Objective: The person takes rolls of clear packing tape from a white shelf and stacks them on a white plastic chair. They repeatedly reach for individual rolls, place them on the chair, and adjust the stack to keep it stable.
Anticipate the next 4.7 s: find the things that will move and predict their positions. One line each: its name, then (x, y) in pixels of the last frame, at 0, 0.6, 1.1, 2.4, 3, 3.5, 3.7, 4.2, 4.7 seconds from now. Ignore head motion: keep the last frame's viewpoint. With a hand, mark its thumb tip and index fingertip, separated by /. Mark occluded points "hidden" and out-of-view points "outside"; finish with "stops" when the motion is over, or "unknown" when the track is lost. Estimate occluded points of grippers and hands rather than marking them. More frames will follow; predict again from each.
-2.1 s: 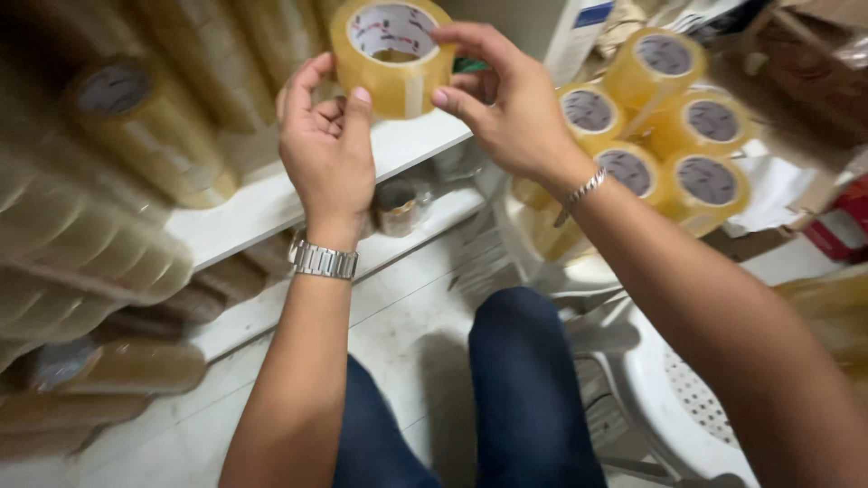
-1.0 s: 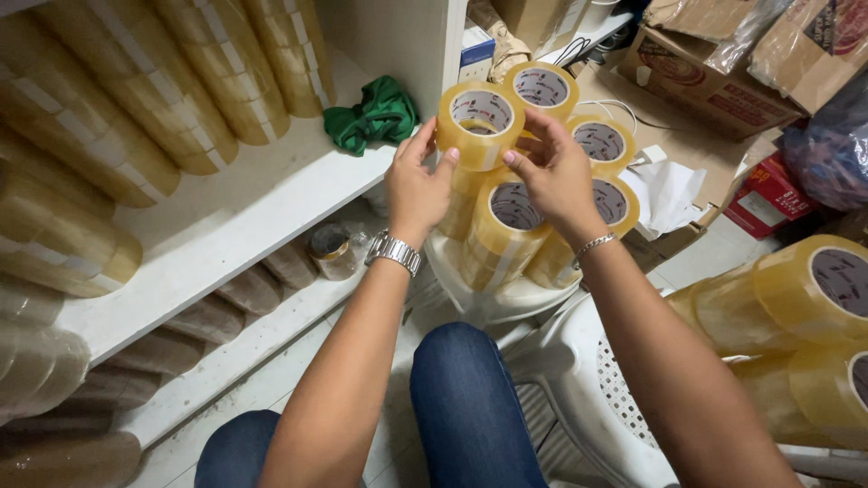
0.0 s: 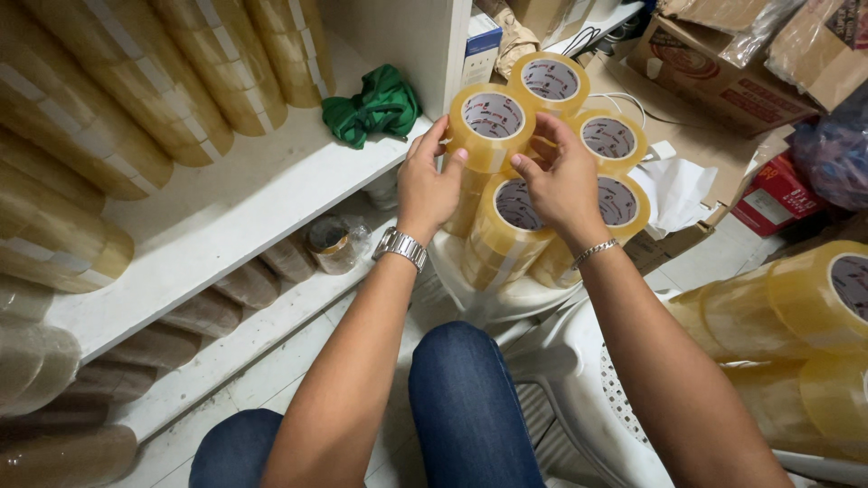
clear packing tape roll: outside outside outside outside outside outside outside (127, 196) (367, 150)
left hand: (461, 154)/(445, 116) (461, 155)/(447, 128) (410, 181)/(392, 149) (39, 252)/outside (50, 259)/outside (27, 258)/outside outside (140, 240)/(70, 213) (348, 210)/(296, 154)
right hand: (511, 157)/(539, 110) (538, 160)/(530, 111) (540, 148)/(525, 116) (87, 229)/(83, 183) outside outside (25, 206)/outside (172, 225)/(136, 195) (408, 199)/(429, 124)

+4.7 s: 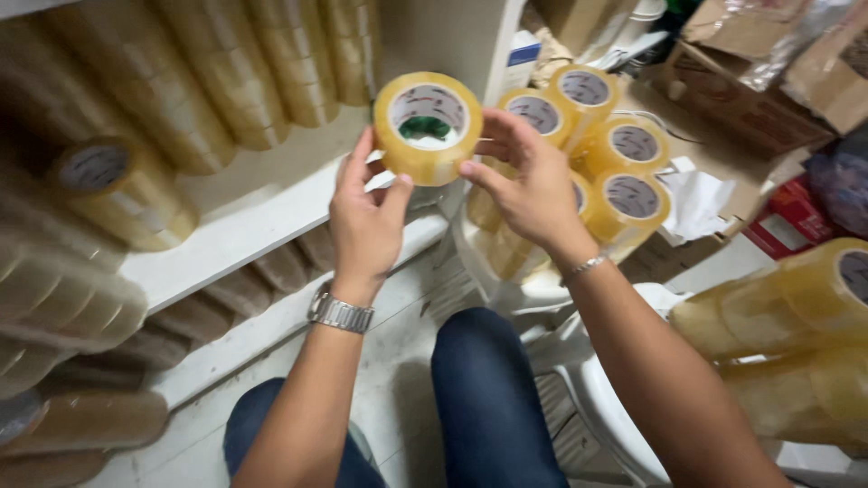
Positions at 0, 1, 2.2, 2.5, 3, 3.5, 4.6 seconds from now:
clear packing tape roll: (427, 127) (652, 111) (638, 132) stops
left hand: (405, 178)/(366, 129) (609, 160)/(617, 101) (613, 175)/(608, 122) (612, 178)/(608, 123) (615, 174)/(605, 122) (596, 152)/(593, 104) (198, 199)/(142, 166)
right hand: (458, 171)/(481, 108) (675, 141)/(715, 101) (663, 152)/(694, 121) (661, 152)/(690, 123) (661, 153)/(685, 129) (692, 143)/(710, 111) (289, 180)/(275, 135)

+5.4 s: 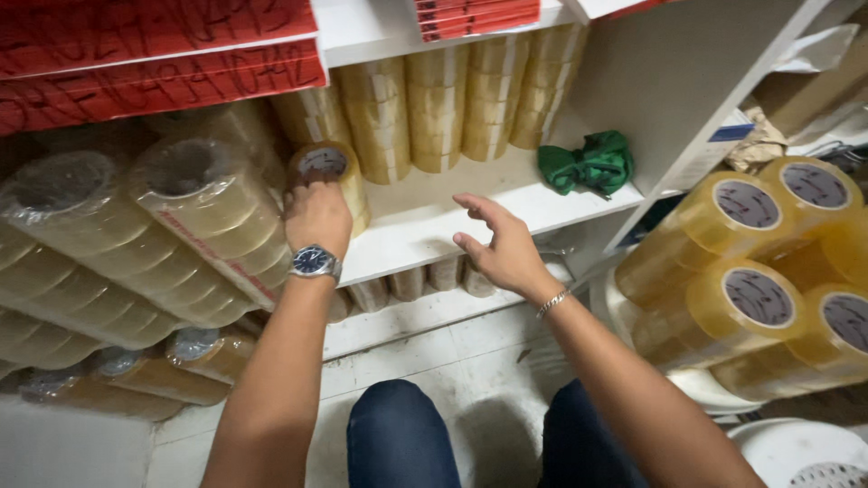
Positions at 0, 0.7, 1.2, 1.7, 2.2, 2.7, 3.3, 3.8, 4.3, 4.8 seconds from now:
clear packing tape roll: (324, 172) (472, 209) (701, 257) outside outside outside outside outside outside outside
left hand: (331, 192)/(332, 199) (455, 250)/(471, 232) (644, 299)/(675, 276) (866, 333)/outside outside outside outside (820, 348)/(867, 278) (817, 346)/(863, 277) (829, 347)/outside
right hand: (457, 238)/(456, 199) (536, 264)/(550, 202) (699, 312)/(709, 263) outside outside outside outside (839, 378)/outside (822, 374)/outside (842, 378)/outside

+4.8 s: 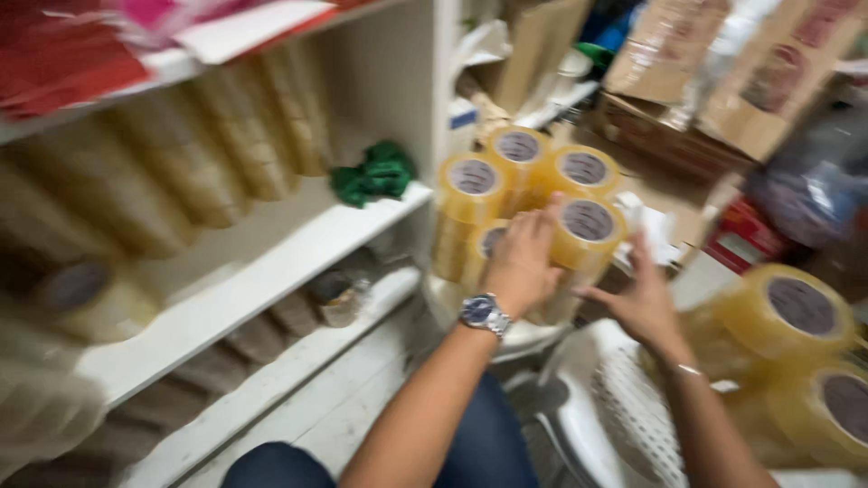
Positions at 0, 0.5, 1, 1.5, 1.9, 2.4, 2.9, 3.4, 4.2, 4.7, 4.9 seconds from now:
clear packing tape roll: (81, 290) (81, 290) (81, 290) (81, 290) (86, 281) (99, 290) (108, 293) (203, 280) (418, 250) (498, 243) (514, 240)
left hand: (559, 270)/(558, 198) (437, 259)/(403, 195) (236, 292)/(182, 246) (156, 322)/(77, 311) (141, 323)/(74, 320) (156, 330)/(87, 328) (93, 318)/(76, 324) (175, 305)/(183, 293) (389, 265)/(379, 250) (475, 255)/(452, 235) (491, 250)/(467, 234)
right hand: (572, 290)/(640, 229) (519, 279)/(561, 202) (318, 310)/(327, 226) (197, 317)/(175, 260) (127, 305)/(135, 285) (120, 301)/(109, 285) (141, 309)/(130, 294) (243, 309)/(244, 250) (448, 283)/(463, 241) (522, 277)/(545, 246) (539, 273)/(560, 245)

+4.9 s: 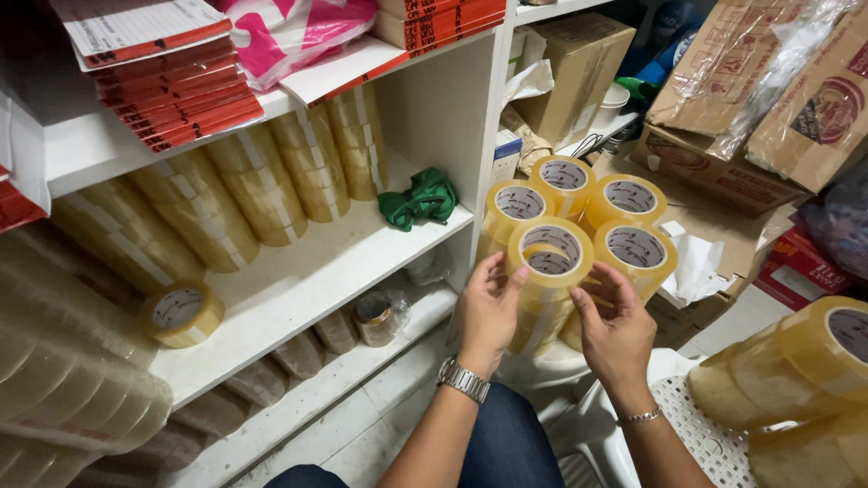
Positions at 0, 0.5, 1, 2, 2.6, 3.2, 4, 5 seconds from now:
left hand: (527, 266)/(503, 251) (539, 271)/(514, 254) (539, 267)/(516, 254) (539, 268)/(512, 252) (540, 274)/(511, 253) (532, 285)/(505, 255) (349, 314)/(325, 297) (203, 335)/(189, 316)
right hand: (574, 290)/(596, 263) (581, 286)/(602, 261) (579, 286)/(602, 262) (575, 291)/(597, 271) (570, 295)/(594, 276) (573, 295)/(599, 272) (401, 329)/(408, 286) (290, 336)/(289, 290)

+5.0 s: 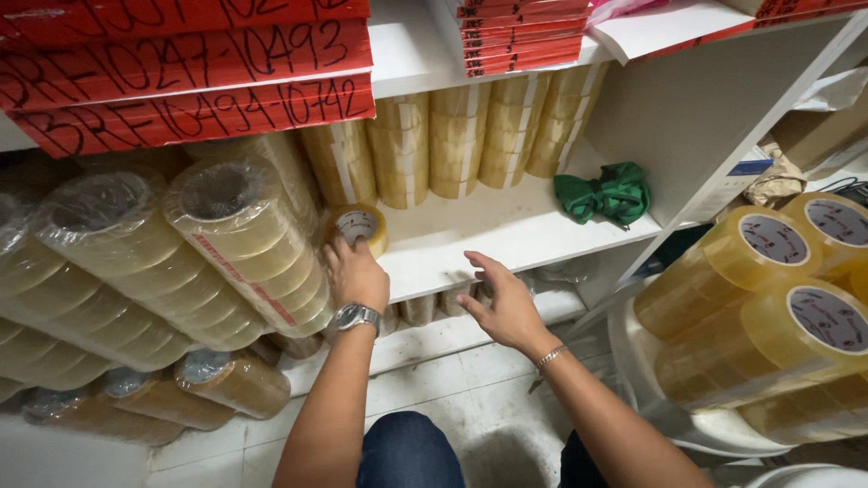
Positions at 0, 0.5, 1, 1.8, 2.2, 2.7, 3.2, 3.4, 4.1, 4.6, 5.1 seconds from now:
clear packing tape roll: (357, 230) (393, 242) (506, 247) (767, 196) outside outside outside stops
left hand: (368, 265)/(360, 243) (393, 268)/(400, 248) (506, 273)/(513, 257) (705, 219)/(698, 174) (805, 220)/(800, 169) (848, 214)/(838, 166) (821, 218)/(818, 173) (823, 218)/(819, 174) (826, 224)/(819, 182) (827, 226)/(820, 183) (824, 227)/(810, 180)
right hand: (458, 299)/(467, 253) (447, 286)/(449, 234) (518, 284)/(518, 252) (782, 238)/(799, 198) outside outside outside outside outside outside (860, 248)/outside

